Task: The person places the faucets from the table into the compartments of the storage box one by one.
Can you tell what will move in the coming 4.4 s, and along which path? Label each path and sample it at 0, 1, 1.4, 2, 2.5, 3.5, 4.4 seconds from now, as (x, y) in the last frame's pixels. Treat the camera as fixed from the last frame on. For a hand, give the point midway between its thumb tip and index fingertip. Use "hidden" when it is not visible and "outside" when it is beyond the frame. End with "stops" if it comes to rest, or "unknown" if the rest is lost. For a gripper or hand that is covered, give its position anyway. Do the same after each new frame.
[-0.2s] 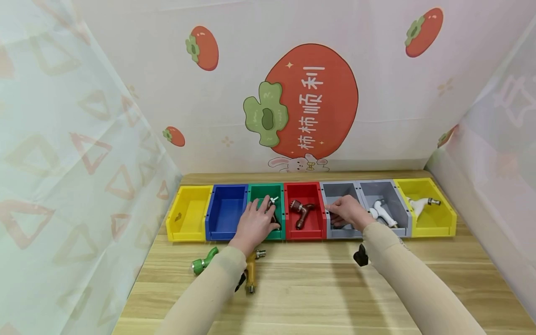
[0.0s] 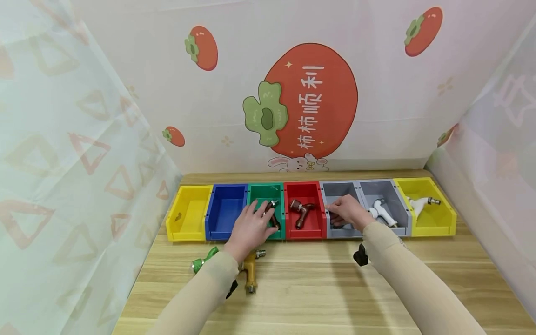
yellow faucet: (249, 267) (249, 267) (251, 268) (250, 264) (247, 245) (230, 214) (226, 206)
left hand: (272, 221) (262, 282) (256, 285) (252, 284) (250, 265) (236, 231) (232, 218)

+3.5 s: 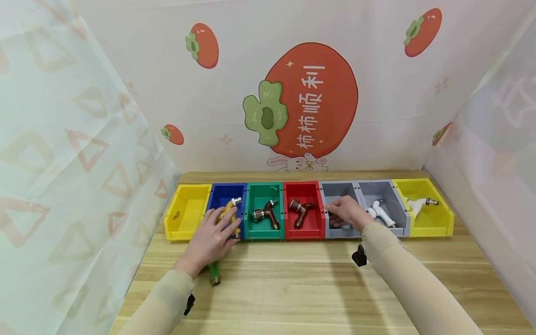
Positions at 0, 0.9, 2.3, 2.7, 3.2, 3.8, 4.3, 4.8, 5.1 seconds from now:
green faucet: (212, 268) (212, 268) (212, 268) (212, 268) (212, 268) (210, 264) (209, 263) (201, 244) (196, 229)
left hand: (235, 231) (232, 218) (231, 225) (228, 242) (222, 268) (217, 274) (214, 278) (207, 259) (201, 243)

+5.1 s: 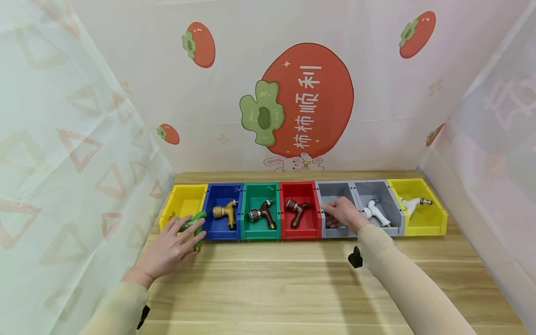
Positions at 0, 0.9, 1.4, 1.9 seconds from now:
green faucet: (193, 228) (187, 207) (189, 208) hidden
left hand: (198, 243) (192, 219) (191, 219) unknown

